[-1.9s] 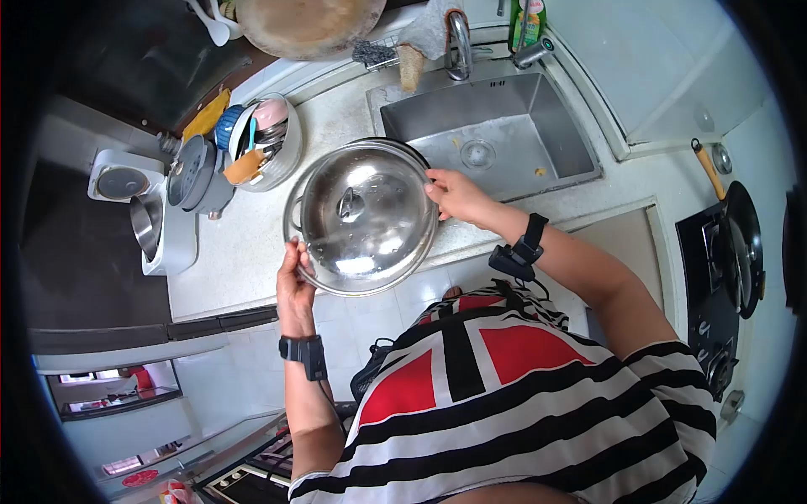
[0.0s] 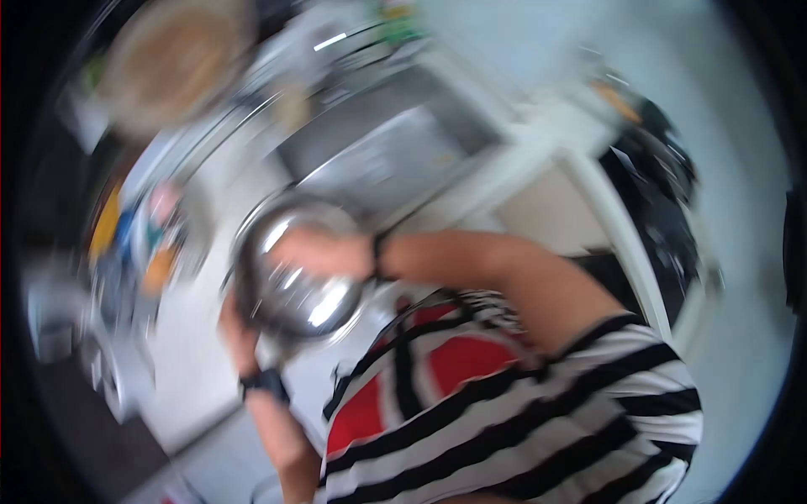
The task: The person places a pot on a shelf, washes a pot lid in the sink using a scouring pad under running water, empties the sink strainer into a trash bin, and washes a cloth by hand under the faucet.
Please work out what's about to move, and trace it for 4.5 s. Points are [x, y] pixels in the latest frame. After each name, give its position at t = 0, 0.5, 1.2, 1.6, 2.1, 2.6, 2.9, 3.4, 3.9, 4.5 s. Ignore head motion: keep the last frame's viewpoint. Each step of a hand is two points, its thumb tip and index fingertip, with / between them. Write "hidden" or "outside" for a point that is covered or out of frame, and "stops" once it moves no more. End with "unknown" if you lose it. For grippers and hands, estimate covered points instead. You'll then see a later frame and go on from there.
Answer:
steel pot with two handles: [300, 268] [305, 260] [312, 251] [294, 262] [319, 251] [322, 259] [322, 323] [492, 452] [625, 443] [609, 491]
glass pot lid: [300, 265] [309, 261] [300, 250] [294, 260] [314, 241] [313, 247] [309, 305] [482, 451] [632, 448] [614, 495]
left hand: [254, 307]/[239, 288] [243, 286]/[249, 280] [238, 303]/[253, 304] [263, 338]/[267, 325] [290, 309]/[292, 292] [301, 325]/[308, 322] [337, 405]/[335, 392] [549, 477]/[535, 467] [670, 429]/[663, 427] [644, 479]/[637, 477]
right hand: [283, 266]/[278, 268] [284, 259]/[287, 250] [376, 229]/[381, 227] [347, 206]/[350, 209] [352, 177]/[350, 185] [330, 170]/[333, 177] [297, 210]/[301, 213] [399, 416]/[400, 412] [588, 466]/[582, 460] outside

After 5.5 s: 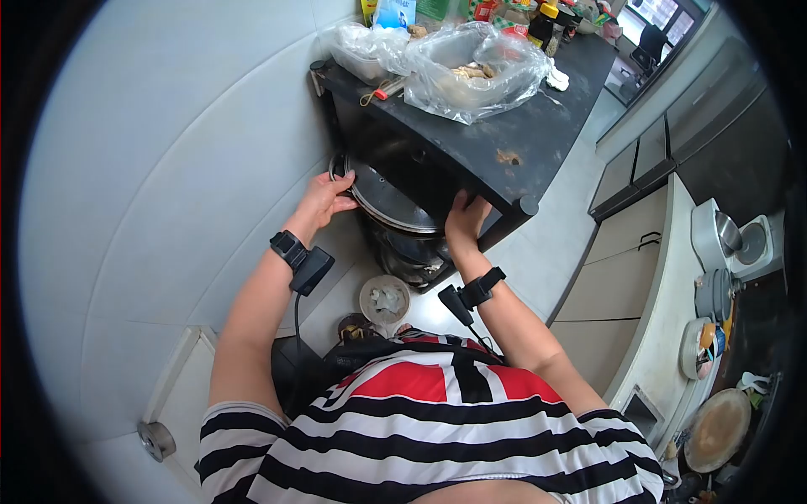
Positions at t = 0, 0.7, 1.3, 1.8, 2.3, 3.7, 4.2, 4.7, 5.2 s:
steel pot with two handles: [401, 192] [428, 204] [422, 212] [399, 200] [455, 197] [407, 190] [418, 192] stops
glass pot lid: [403, 186] [425, 196] [401, 202] [370, 217] [283, 247] outside outside outside [162, 500]
left hand: [353, 172]/[348, 182] [394, 176]/[366, 168] [417, 167]/[402, 151] [350, 181]/[336, 191] [271, 249]/[285, 227] outside outside unknown
right hand: [461, 194]/[476, 186] [533, 228]/[528, 220] [496, 192]/[502, 171] [494, 196]/[493, 174] [512, 298]/[477, 266] [417, 241]/[411, 212] [410, 279]/[382, 244] [398, 303]/[367, 291] [427, 329]/[392, 309]

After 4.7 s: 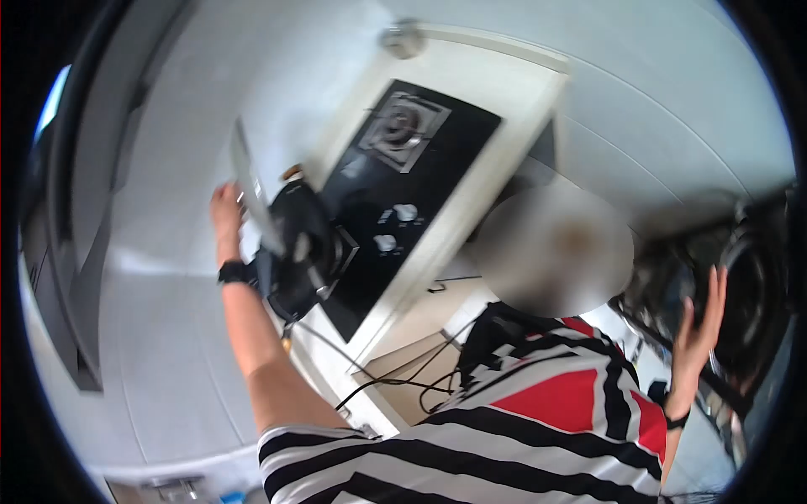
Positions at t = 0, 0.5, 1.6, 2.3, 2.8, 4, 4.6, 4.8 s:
glass pot lid: [255, 186] outside outside outside [390, 499] [411, 502] outside [423, 491]
left hand: [230, 183]/[234, 189] outside outside outside outside outside outside outside
right hand: [697, 300]/[714, 269] [705, 337]/[734, 303] outside [327, 496]/[336, 489] [323, 497]/[337, 496] outside outside outside

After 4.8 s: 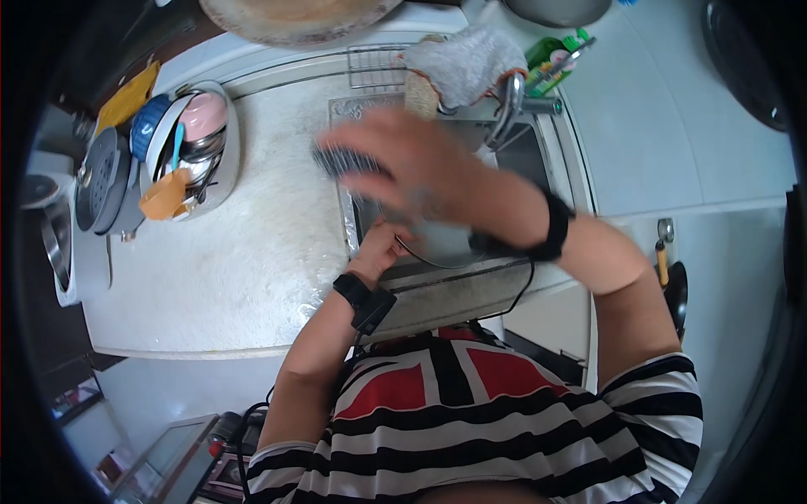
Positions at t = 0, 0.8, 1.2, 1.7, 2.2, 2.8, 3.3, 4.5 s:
glass pot lid: [444, 237] [479, 187] [488, 190] [475, 185] [471, 176] [470, 176] [472, 185] [479, 191]
steel wool scouring pad: [347, 160] [478, 203] [462, 141] [456, 224] [470, 204] [486, 196] [499, 156] [451, 167]
left hand: [404, 231]/[396, 203] [450, 225]/[441, 179] [453, 222]/[445, 175] [438, 221]/[433, 174] [440, 195]/[429, 168] [424, 182]/[427, 171] [423, 186]/[428, 176] [442, 190]/[448, 167]
right hand: [359, 181]/[339, 144] [493, 205]/[482, 184] [465, 151]/[456, 127] [473, 226]/[456, 199] [480, 222]/[467, 195] [500, 201]/[492, 189] [508, 167]/[503, 150] [466, 169]/[454, 149]

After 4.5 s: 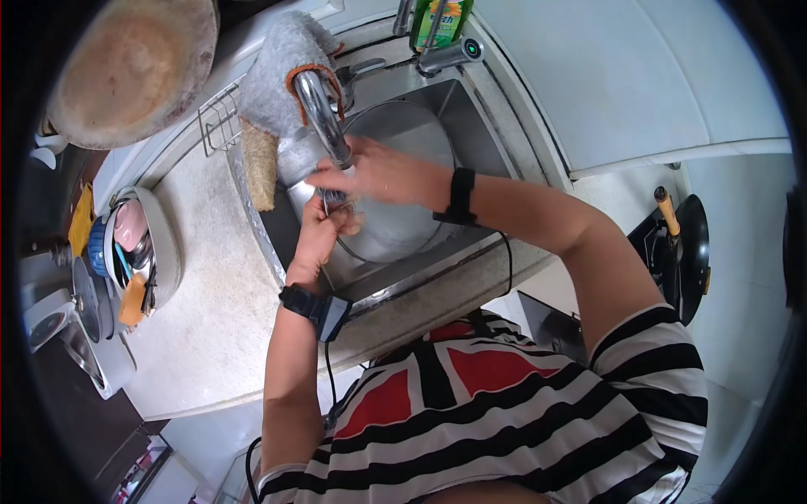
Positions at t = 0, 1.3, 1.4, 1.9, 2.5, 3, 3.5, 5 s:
glass pot lid: [391, 195] [365, 194] [366, 193] [389, 208] [384, 206] [377, 215] [381, 211] [363, 191]
steel wool scouring pad: [333, 192] [428, 194] [420, 178] [361, 155] [373, 125] [355, 149] [347, 153] [424, 171]
left hand: [344, 212]/[344, 182] [364, 219]/[352, 190] [366, 223]/[355, 190] [377, 225]/[376, 202] [354, 241]/[356, 207] [357, 209]/[359, 199] [365, 219]/[365, 205] [289, 214]/[296, 195]
right hand: [348, 188]/[318, 178] [427, 204]/[414, 159] [419, 192]/[414, 148] [359, 152]/[356, 132] [353, 123]/[364, 127] [336, 158]/[351, 147] [326, 162]/[344, 154] [422, 153]/[424, 162]

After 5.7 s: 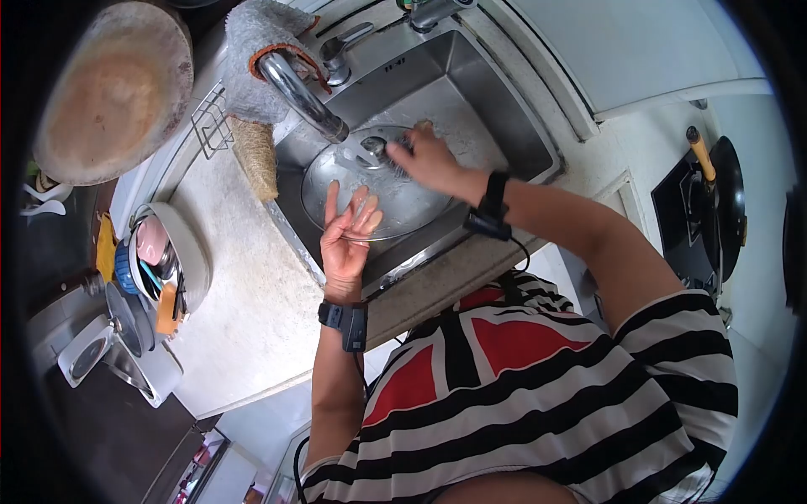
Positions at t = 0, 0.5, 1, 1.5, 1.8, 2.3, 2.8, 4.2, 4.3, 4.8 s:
glass pot lid: [376, 180] [380, 176] [381, 160] [361, 174] [375, 187] [378, 169] [399, 178] [359, 202] [352, 205] [321, 229]
steel wool scouring pad: [406, 149] [450, 141] [460, 130] [432, 160] [441, 205] [424, 177] [373, 164] [130, 206] [142, 163] [167, 180]
left hand: [344, 214]/[336, 184] [359, 233]/[346, 193] [350, 204]/[358, 204] [321, 184]/[370, 174] [280, 216]/[365, 182] [364, 239]/[349, 190] [372, 246]/[357, 190] [351, 246]/[331, 208] [348, 251]/[326, 211] [342, 255]/[326, 213]
right hand: [390, 150]/[411, 136] [433, 116]/[435, 128] [441, 123]/[437, 115] [414, 168]/[405, 146] [451, 205]/[419, 194] [417, 188]/[400, 154] [384, 179]/[341, 165] [128, 178]/[115, 193] [139, 143]/[128, 149] [313, 235]/[319, 227]

